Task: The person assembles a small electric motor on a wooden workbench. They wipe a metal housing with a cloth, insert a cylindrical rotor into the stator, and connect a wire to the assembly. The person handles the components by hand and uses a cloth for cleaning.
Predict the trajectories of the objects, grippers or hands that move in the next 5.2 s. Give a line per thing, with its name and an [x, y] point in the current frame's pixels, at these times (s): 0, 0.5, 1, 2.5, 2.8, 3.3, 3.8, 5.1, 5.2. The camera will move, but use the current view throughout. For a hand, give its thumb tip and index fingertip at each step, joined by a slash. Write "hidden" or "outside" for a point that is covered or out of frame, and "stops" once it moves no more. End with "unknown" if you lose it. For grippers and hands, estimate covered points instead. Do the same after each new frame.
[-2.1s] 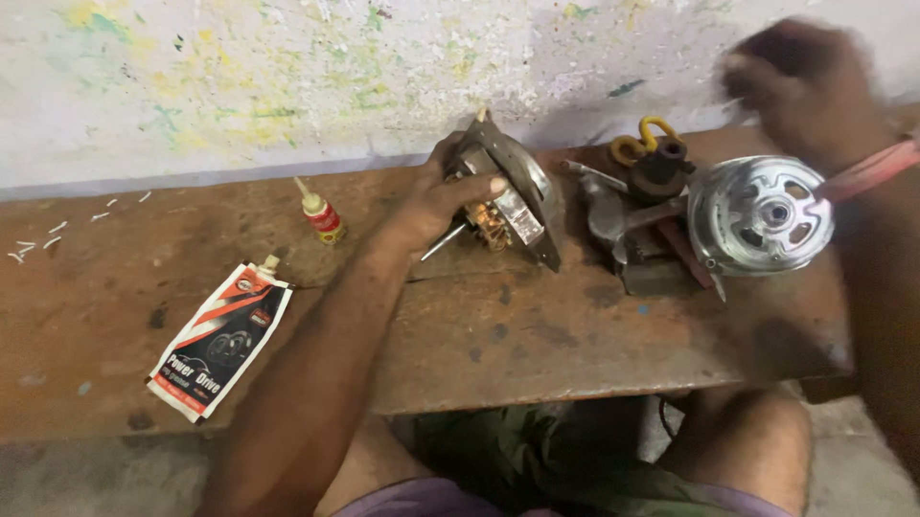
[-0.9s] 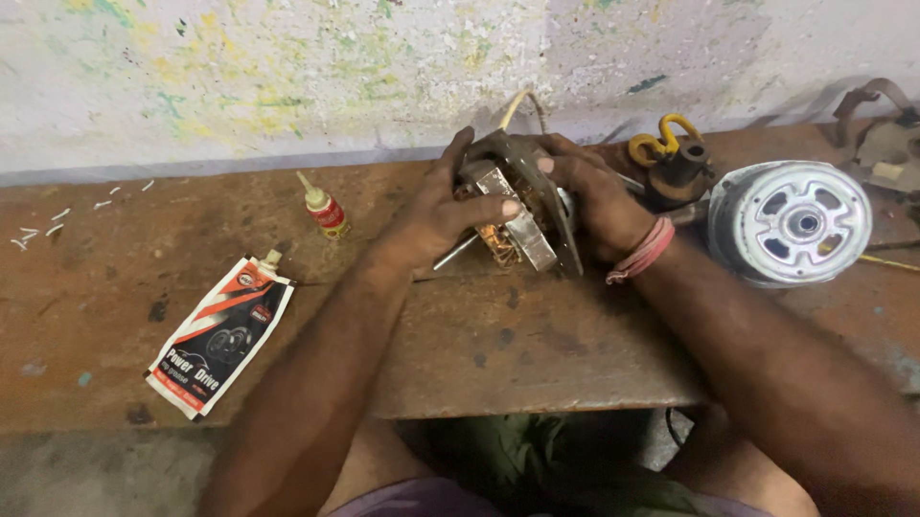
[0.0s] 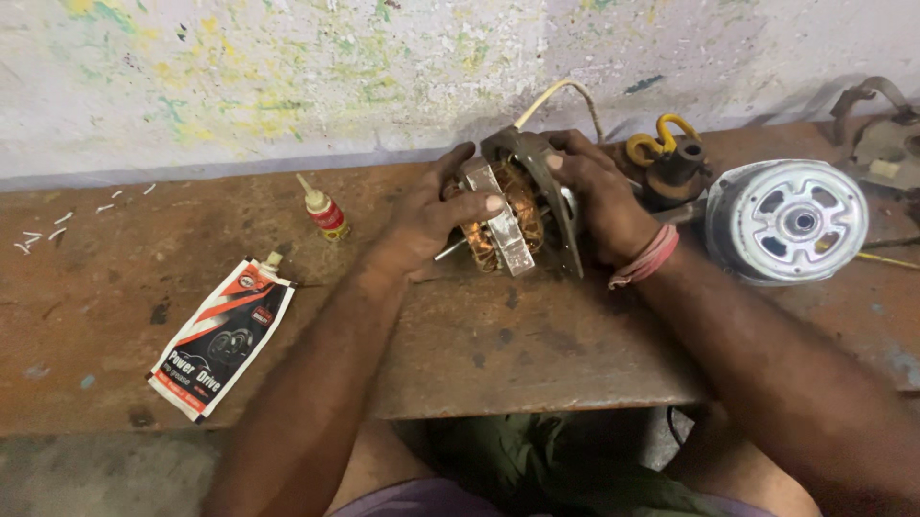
copper-wound motor stator: [497, 223] [492, 227] [487, 218] [517, 213] [499, 218] [502, 222] [499, 223] [500, 231] [504, 241]
dark metal motor housing with rotor: [548, 194] [548, 198] [542, 191] [526, 149] [531, 145] [529, 151] [528, 151] [546, 176] [547, 189]
left hand: [498, 202]/[473, 146] [489, 215]/[497, 163] [491, 234]/[487, 154] [552, 250]/[514, 159] [541, 152]/[502, 80] [537, 161]/[519, 134] [535, 167]/[520, 150] [510, 188]/[499, 41] [509, 205]/[511, 47]
right hand: [552, 161]/[527, 142] [557, 177]/[520, 138] [568, 198]/[528, 129] [576, 179]/[589, 175] [586, 181]/[585, 174] [583, 192]/[576, 176] [578, 187]/[571, 175] [589, 140]/[540, 129] [568, 147]/[521, 134]

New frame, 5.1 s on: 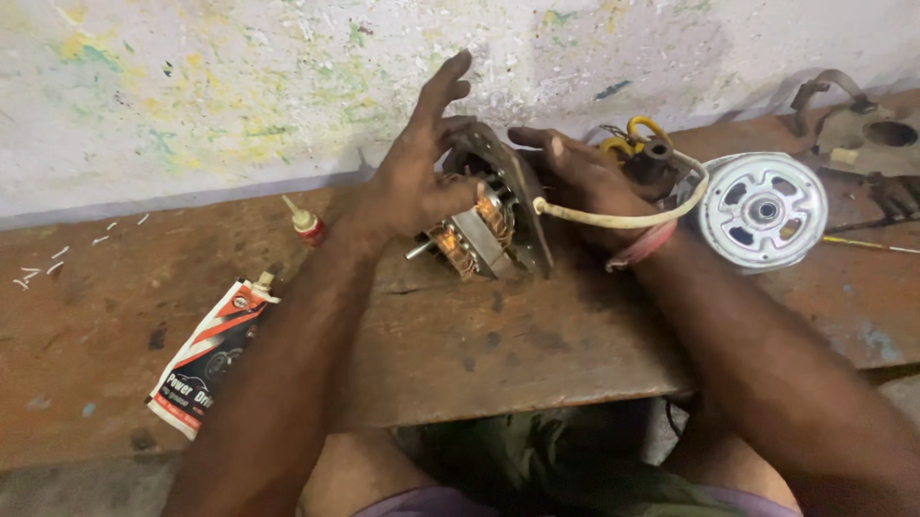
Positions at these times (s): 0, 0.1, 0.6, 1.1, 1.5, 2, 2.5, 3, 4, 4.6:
copper-wound motor stator: [474, 234] [478, 243] [475, 245] [480, 236] [479, 240] [495, 284] [490, 277] [490, 277] [484, 272] [495, 270]
dark metal motor housing with rotor: [515, 180] [516, 192] [531, 198] [542, 191] [526, 192] [532, 201] [536, 201] [531, 188] [513, 191] [522, 192]
left hand: [480, 193]/[458, 57] [480, 209]/[469, 62] [500, 221]/[447, 146] [509, 236]/[462, 176] [516, 264]/[459, 184] [531, 253]/[480, 103] [532, 209]/[502, 154] [538, 194]/[496, 145] [452, 232]/[447, 188] [469, 244]/[477, 227]
right hand: [550, 143]/[508, 136] [532, 150]/[490, 142] [540, 175]/[511, 137] [555, 161]/[525, 132] [534, 166]/[503, 145] [589, 244]/[569, 206] [600, 235]/[609, 235] [579, 236]/[584, 225] [558, 234]/[571, 198] [539, 231]/[552, 185]

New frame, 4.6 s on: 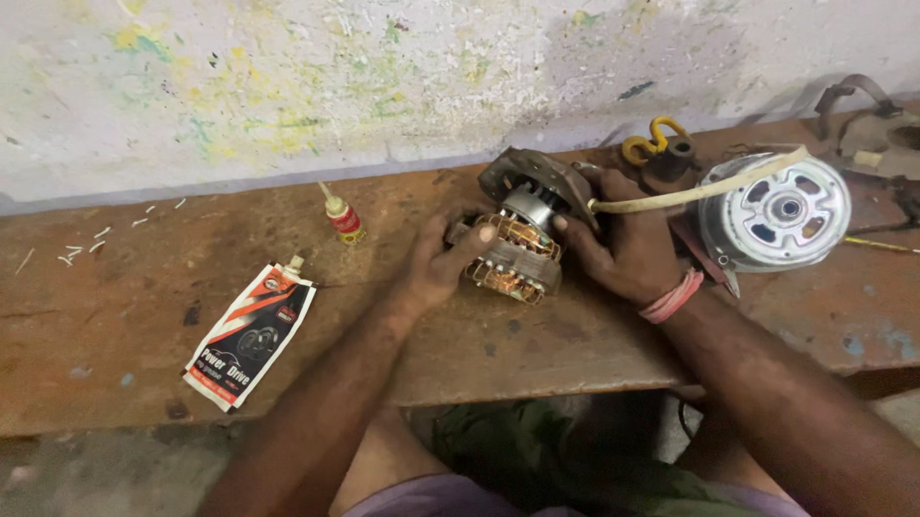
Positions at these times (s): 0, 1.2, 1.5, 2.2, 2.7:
dark metal motor housing with rotor: [543, 182] [527, 159] stops
left hand: [488, 233]/[496, 218] [481, 219]/[486, 220] [497, 260]/[497, 229] [569, 182]/[480, 106] [562, 172]/[492, 129]
right hand: [559, 222]/[574, 176] [544, 181]/[551, 160] [547, 180]/[551, 156] [547, 198]/[549, 161] [603, 186]/[603, 173]

